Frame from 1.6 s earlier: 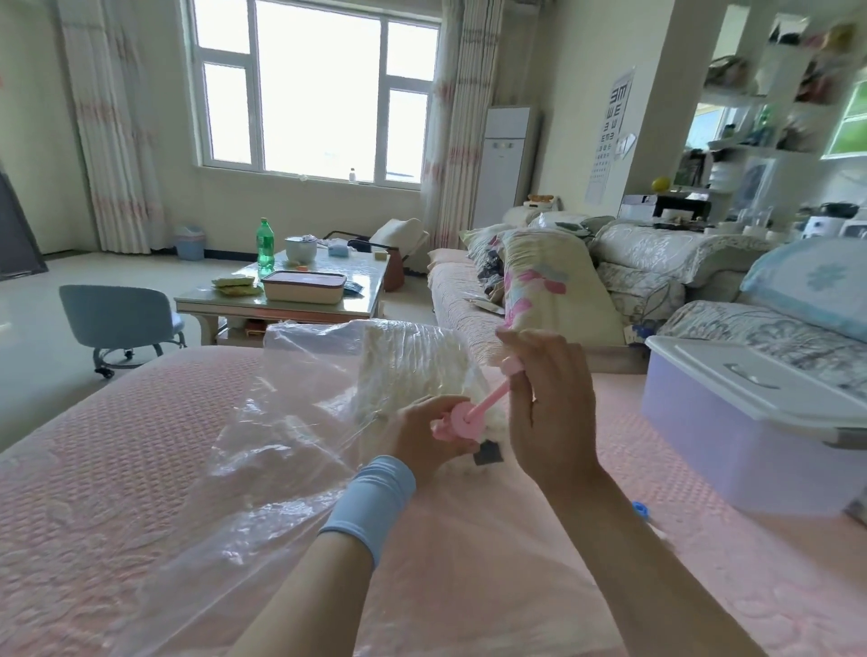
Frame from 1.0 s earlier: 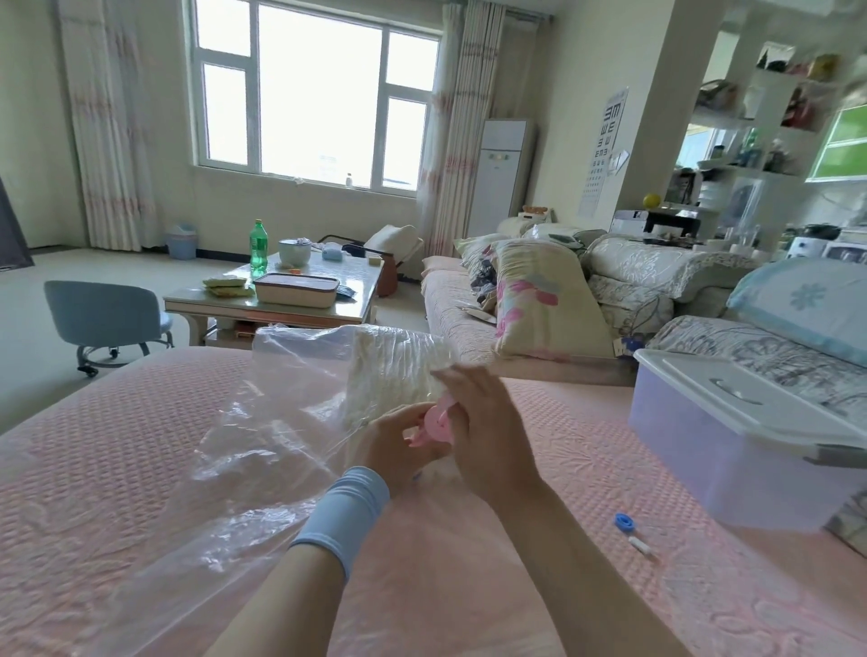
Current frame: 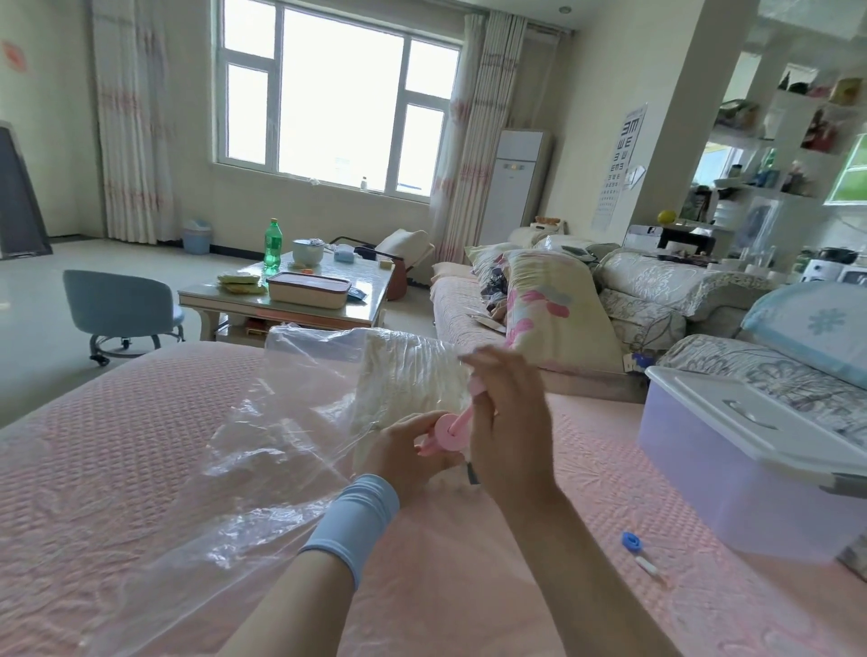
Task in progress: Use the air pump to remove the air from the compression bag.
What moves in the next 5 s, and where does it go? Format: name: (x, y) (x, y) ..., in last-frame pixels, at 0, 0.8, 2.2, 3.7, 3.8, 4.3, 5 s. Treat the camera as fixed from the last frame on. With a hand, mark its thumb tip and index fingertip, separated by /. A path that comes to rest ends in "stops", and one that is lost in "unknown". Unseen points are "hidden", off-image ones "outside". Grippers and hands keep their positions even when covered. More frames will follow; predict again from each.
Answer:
pink hand air pump: (451, 431) (445, 428) (435, 442) (447, 434) (436, 443) (436, 445) (448, 430)
right hand: (487, 388)/(461, 360) (479, 380)/(456, 351) (455, 438)/(434, 417) (475, 416)/(451, 387) (453, 441)/(433, 418) (457, 441)/(435, 417) (490, 369)/(466, 336)

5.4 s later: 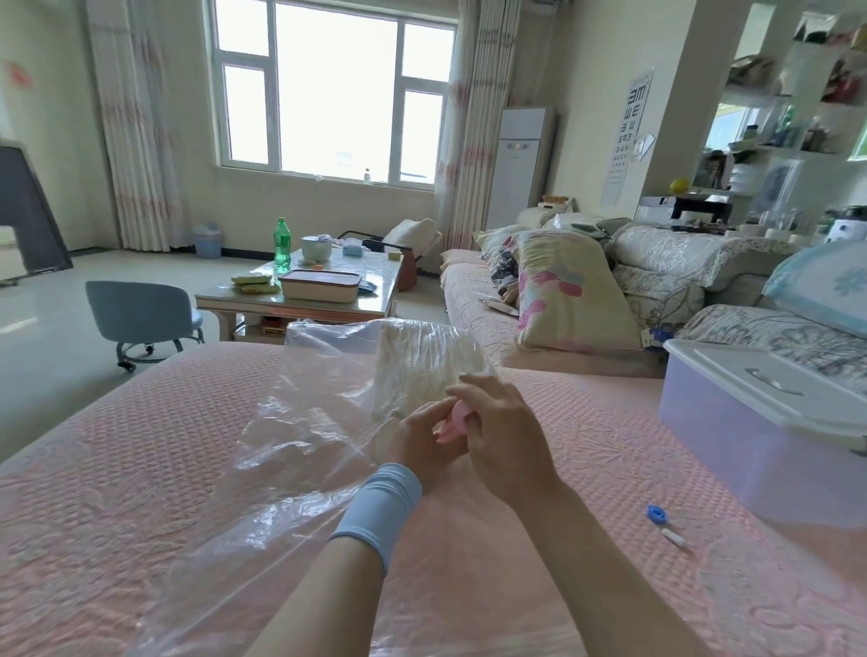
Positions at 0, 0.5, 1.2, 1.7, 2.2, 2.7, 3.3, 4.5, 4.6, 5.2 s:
left hand: (475, 437)/(468, 409) (473, 434)/(473, 418) (482, 436)/(471, 398) (480, 436)/(470, 402) (477, 437)/(468, 403) (478, 437)/(469, 403) (480, 438)/(473, 403) (486, 441)/(479, 406) (480, 439)/(477, 411) (452, 403)/(449, 385)
right hand: (473, 411)/(448, 390) (469, 417)/(447, 392) (501, 336)/(481, 306) (498, 341)/(477, 315) (487, 361)/(468, 333) (481, 372)/(461, 347) (499, 344)/(482, 319) (503, 357)/(485, 323) (479, 404)/(455, 370) (417, 427)/(429, 398)

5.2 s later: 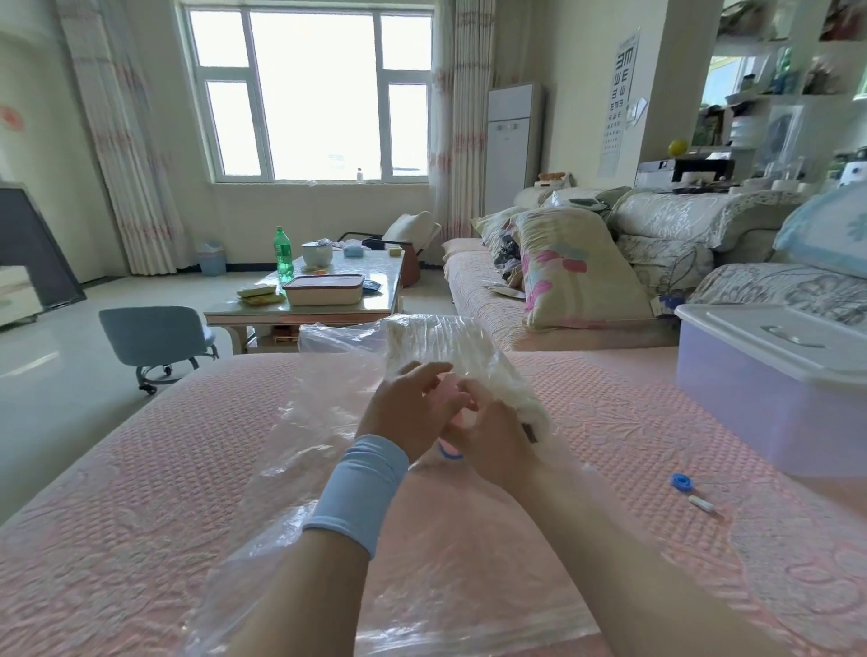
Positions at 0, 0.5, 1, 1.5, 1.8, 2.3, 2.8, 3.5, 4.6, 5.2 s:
pink hand air pump: (448, 413) (412, 394) (413, 393) (422, 390) (425, 390) (427, 395) (433, 395) (424, 391) (431, 394) (435, 404)
left hand: (461, 392)/(457, 375) (356, 312)/(368, 298) (353, 303)/(366, 294) (374, 289)/(385, 279) (403, 337)/(419, 329) (411, 371)/(426, 364) (420, 370)/(433, 358) (377, 295)/(388, 280) (409, 340)/(420, 329) (423, 385)/(437, 379)
right hand: (429, 419)/(439, 389) (406, 417)/(411, 385) (406, 418)/(412, 387) (412, 411)/(419, 381) (412, 409)/(419, 379) (409, 415)/(417, 384) stops

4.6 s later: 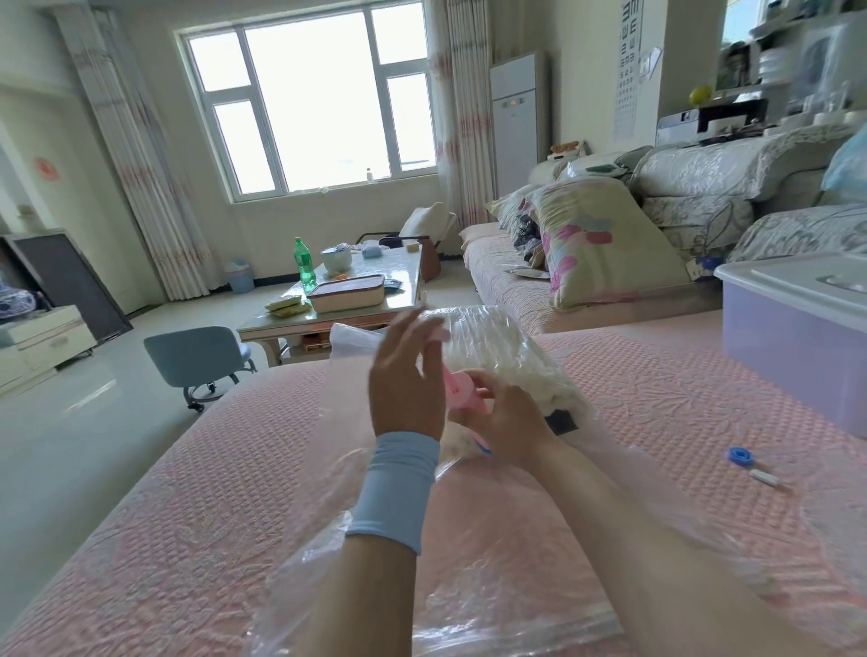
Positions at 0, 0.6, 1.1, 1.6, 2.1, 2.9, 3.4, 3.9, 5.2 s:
left hand: (430, 338)/(441, 326) (452, 381)/(465, 374) (450, 377)/(461, 368) (454, 372)/(466, 364) (434, 343)/(446, 333) (439, 332)/(446, 317) (455, 356)/(470, 345) (452, 358)/(467, 345) (415, 309)/(426, 288)

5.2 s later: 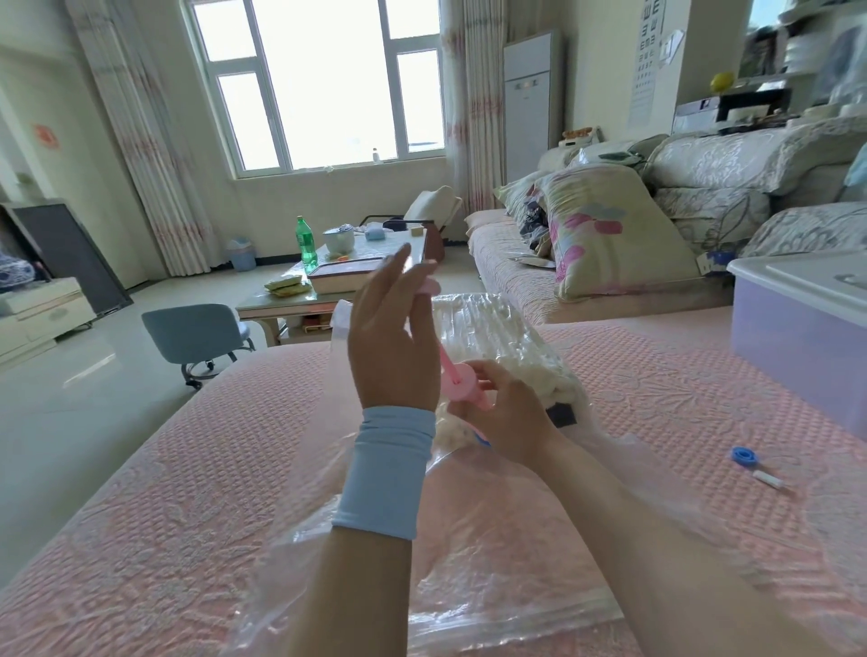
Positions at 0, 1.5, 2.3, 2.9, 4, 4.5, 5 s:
pink hand air pump: (459, 381) (463, 380) (467, 382) (472, 392) (473, 394) (476, 396) (479, 386)
left hand: (416, 291)/(428, 269) (433, 291)/(448, 284) (450, 333)/(461, 325) (463, 363)/(475, 355) (466, 374)/(481, 370) (465, 371)/(481, 372) (469, 350)/(481, 331)

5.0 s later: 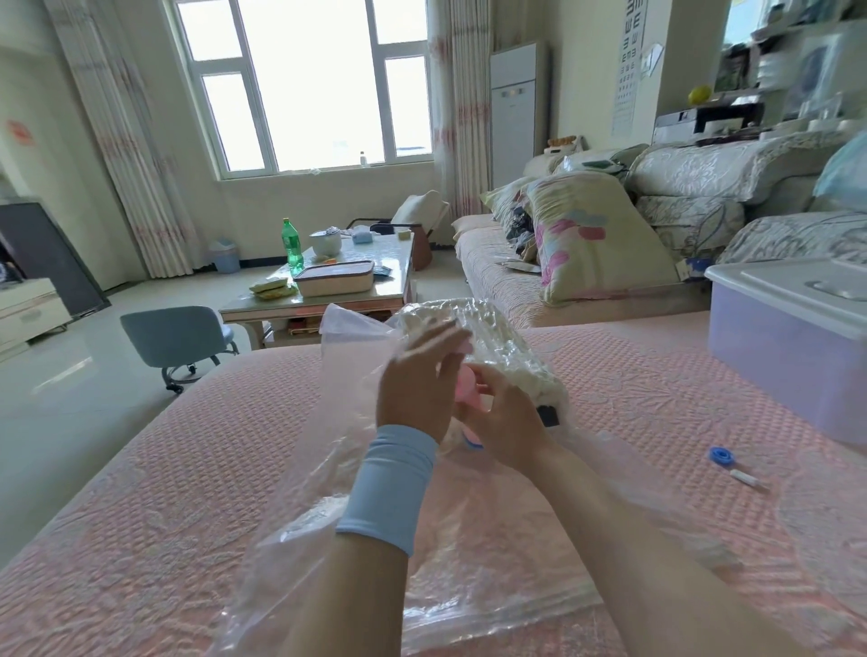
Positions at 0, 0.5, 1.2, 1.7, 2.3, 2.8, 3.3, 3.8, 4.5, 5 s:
pink hand air pump: (466, 387) (483, 402) (513, 392) (502, 389) (500, 390) (499, 387) (500, 388) (497, 390) stops
left hand: (456, 352)/(468, 333) (484, 425)/(486, 379) (529, 419)/(520, 376) (521, 414)/(509, 369) (525, 412)/(510, 370) (514, 412)/(499, 375) stops
right hand: (445, 405)/(453, 380) (471, 396)/(486, 375) (556, 325)/(530, 307) (550, 309)/(521, 284) (528, 343)/(501, 324) (530, 329)/(501, 306) (533, 323)/(502, 292) (529, 305)/(503, 273) (502, 389)/(478, 363) (506, 384)/(480, 361)

